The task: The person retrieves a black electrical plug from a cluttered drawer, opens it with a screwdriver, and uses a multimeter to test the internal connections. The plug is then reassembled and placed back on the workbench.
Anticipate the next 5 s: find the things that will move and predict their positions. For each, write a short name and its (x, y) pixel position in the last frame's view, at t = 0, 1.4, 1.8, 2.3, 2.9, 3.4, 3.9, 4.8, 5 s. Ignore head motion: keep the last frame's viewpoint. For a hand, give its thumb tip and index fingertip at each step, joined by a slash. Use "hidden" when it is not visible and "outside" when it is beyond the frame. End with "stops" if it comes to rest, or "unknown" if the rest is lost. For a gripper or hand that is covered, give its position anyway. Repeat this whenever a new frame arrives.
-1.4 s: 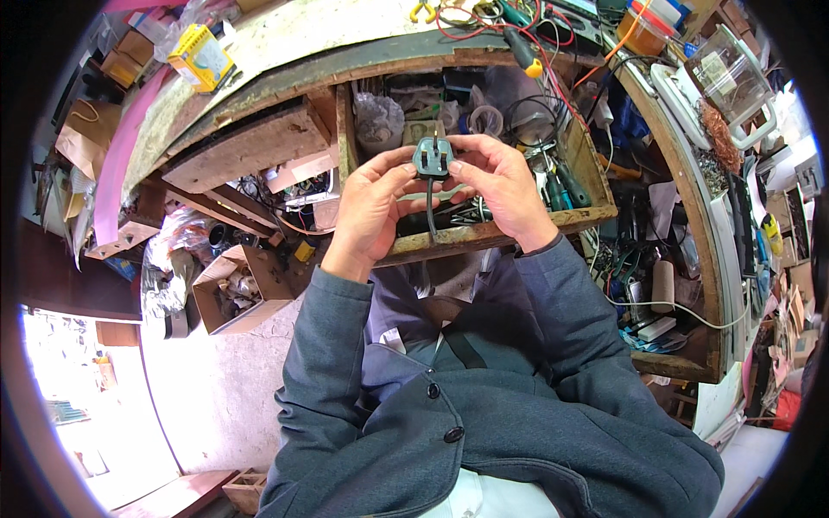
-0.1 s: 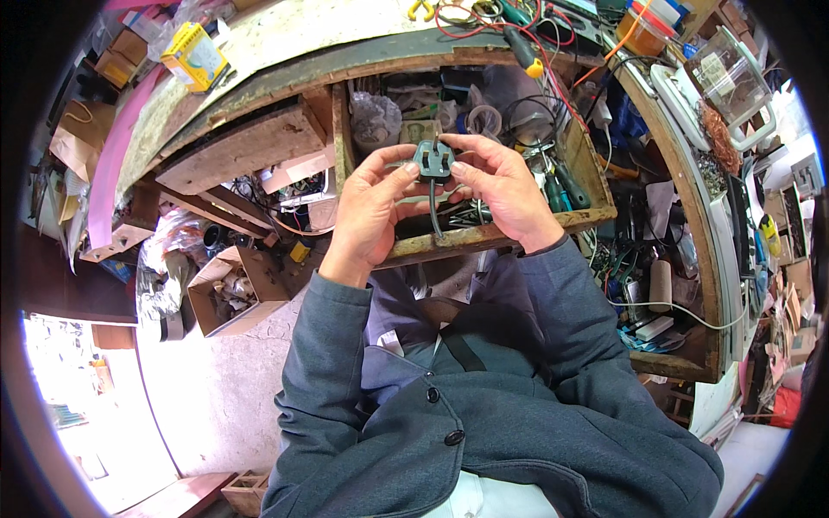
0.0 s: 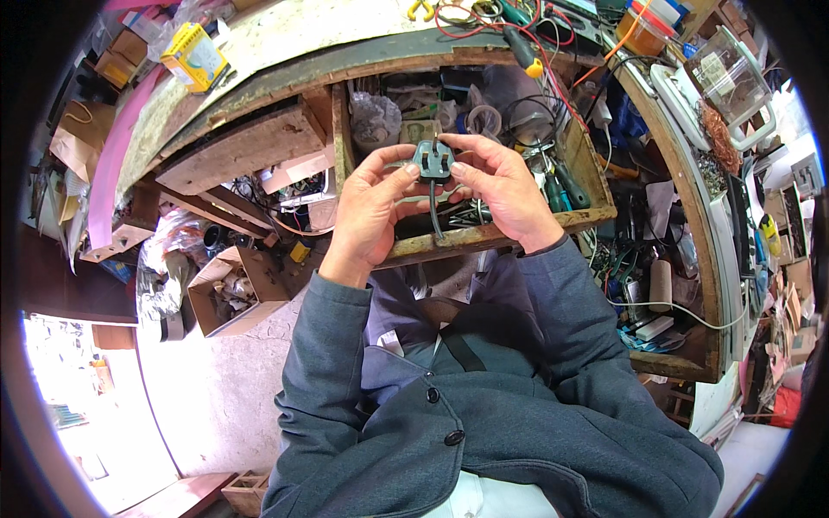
black electrical plug with short cord: (434, 161) (399, 147) (396, 154) (400, 151) (388, 148) (387, 150) (383, 156) (386, 166) (388, 166)
left hand: (413, 164)/(418, 150) (412, 174)/(393, 131) (417, 172)/(394, 137) (417, 169)/(388, 133) (405, 165)/(379, 133) (404, 165)/(381, 133) (391, 161)/(384, 135) (379, 156)/(380, 140) (379, 162)/(382, 137)
right hand: (451, 167)/(440, 141) (448, 173)/(446, 179) (442, 182)/(439, 191) (443, 183)/(438, 192) (453, 160)/(439, 180) (439, 187)/(432, 188) (435, 201)/(432, 192) stops

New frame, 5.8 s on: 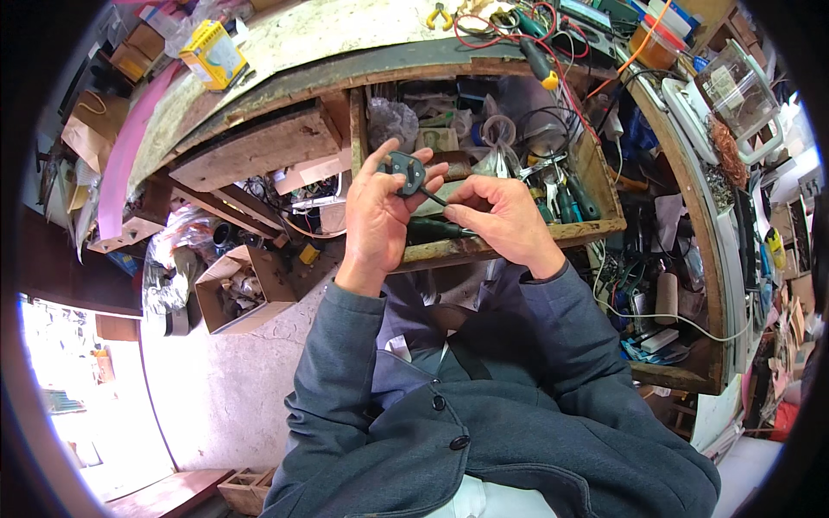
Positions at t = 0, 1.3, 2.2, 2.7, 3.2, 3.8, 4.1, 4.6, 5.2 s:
black electrical plug with short cord: (404, 174) (406, 171) (401, 161) (384, 156) (381, 159) (384, 161) (388, 164) (389, 164) (395, 164)
left hand: (397, 177)/(397, 140) (397, 174)/(399, 141) (398, 159)/(394, 136) (383, 152)/(393, 140) (370, 152)/(385, 146) (364, 152)/(385, 150) (371, 154)/(387, 145) stops
right hand: (450, 212)/(452, 209) (447, 214)/(451, 211) (472, 176)/(465, 172) (530, 171)/(526, 166) (540, 176)/(544, 168) (481, 221)/(488, 214) (565, 181)/(567, 176) (532, 229)/(526, 216) (560, 138)/(552, 125)

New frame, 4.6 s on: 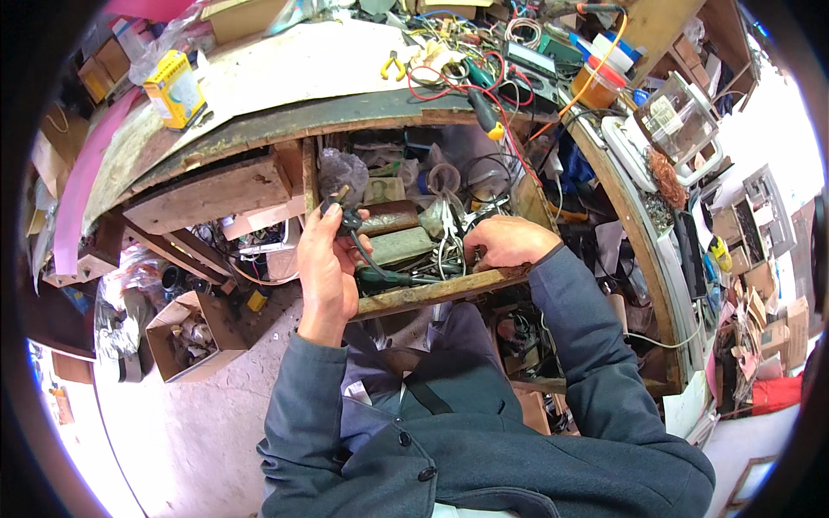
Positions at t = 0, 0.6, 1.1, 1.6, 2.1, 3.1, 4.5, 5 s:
black electrical plug with short cord: (343, 218) (349, 217) (360, 220) (362, 222) (361, 223) (359, 228) (358, 225) (354, 223)
black and yellow screwdriver: hidden (508, 201) (436, 194) (416, 200) (402, 209) (390, 228) (394, 218) (389, 215)
left hand: (330, 209)/(344, 203) (328, 210)/(356, 206) (338, 210)/(366, 206) (340, 217)/(363, 195) (341, 217)/(361, 196) (341, 214)/(360, 219) stops
right hand: (480, 272)/(473, 260) (505, 187)/(497, 175) (455, 178)/(470, 130) (420, 193)/(432, 143) (404, 202)/(415, 162) (399, 230)/(409, 215) (389, 205)/(410, 194) (401, 204)/(412, 195)

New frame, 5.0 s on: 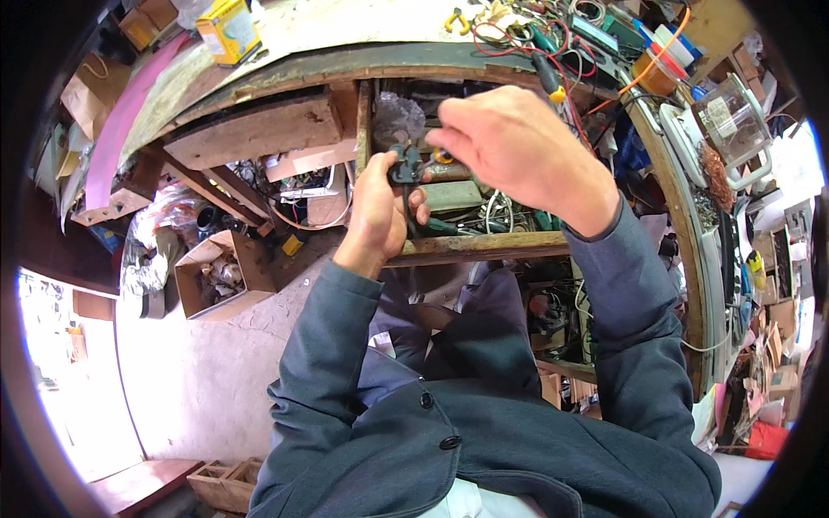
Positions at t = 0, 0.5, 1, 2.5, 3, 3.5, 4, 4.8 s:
black and yellow screwdriver: (444, 155) (436, 138) (440, 143) (422, 136) (413, 143) (405, 151) (409, 142) (408, 152)
right hand: (458, 145)/(470, 138) (442, 138)/(443, 127) (441, 136)/(447, 127) (401, 141)/(428, 131) (412, 157)/(416, 140) (401, 148)/(400, 132) (402, 147)/(416, 131) (399, 150)/(412, 136)

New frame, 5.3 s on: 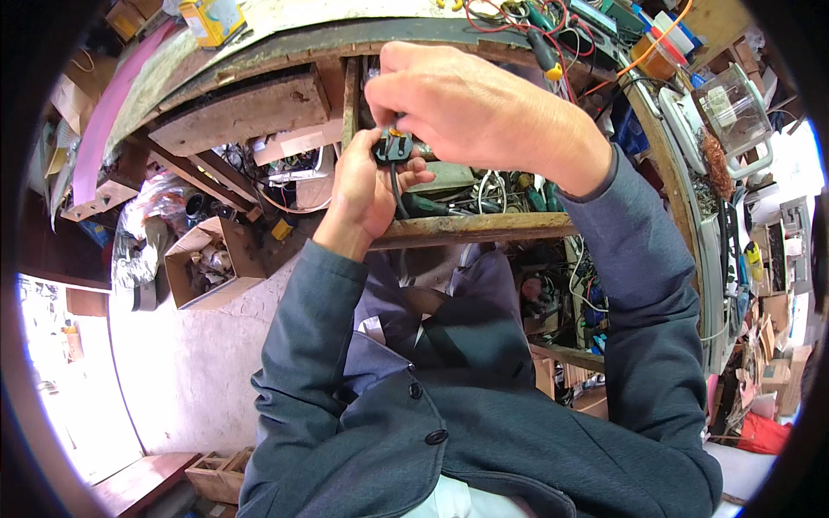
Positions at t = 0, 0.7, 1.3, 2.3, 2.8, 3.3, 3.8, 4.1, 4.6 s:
black and yellow screwdriver: (396, 128) (400, 108) (419, 102) (409, 103) (409, 104) (410, 105) (420, 105) (407, 106) (410, 92)
right hand: (392, 121)/(402, 106) (404, 112)/(399, 98) (426, 96)/(423, 88) (417, 24)/(411, 74) (392, 35)/(426, 83) (372, 80)/(417, 76) (417, 95)/(415, 76) (404, 93)/(396, 71) (397, 87)/(385, 69)

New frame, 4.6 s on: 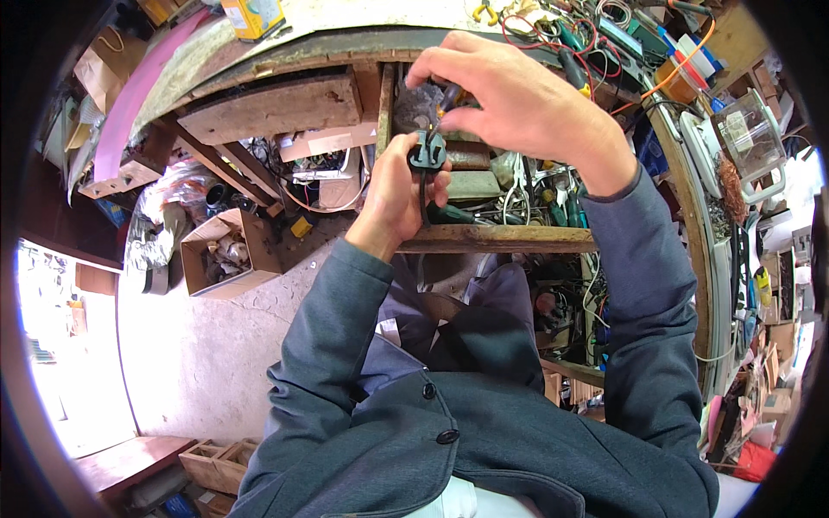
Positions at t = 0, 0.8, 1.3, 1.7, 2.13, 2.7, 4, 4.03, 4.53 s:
black and yellow screwdriver: (449, 101) (451, 114) (451, 104) (455, 102) (456, 117) (457, 110) (458, 111) (459, 111) (461, 96)
right hand: (437, 96)/(427, 77) (451, 99)/(451, 83) (439, 103)/(454, 91) (452, 100)/(466, 92) (457, 103)/(471, 95) (445, 104)/(458, 93) (457, 99)/(461, 86) (455, 101)/(458, 88) (461, 96)/(461, 88)

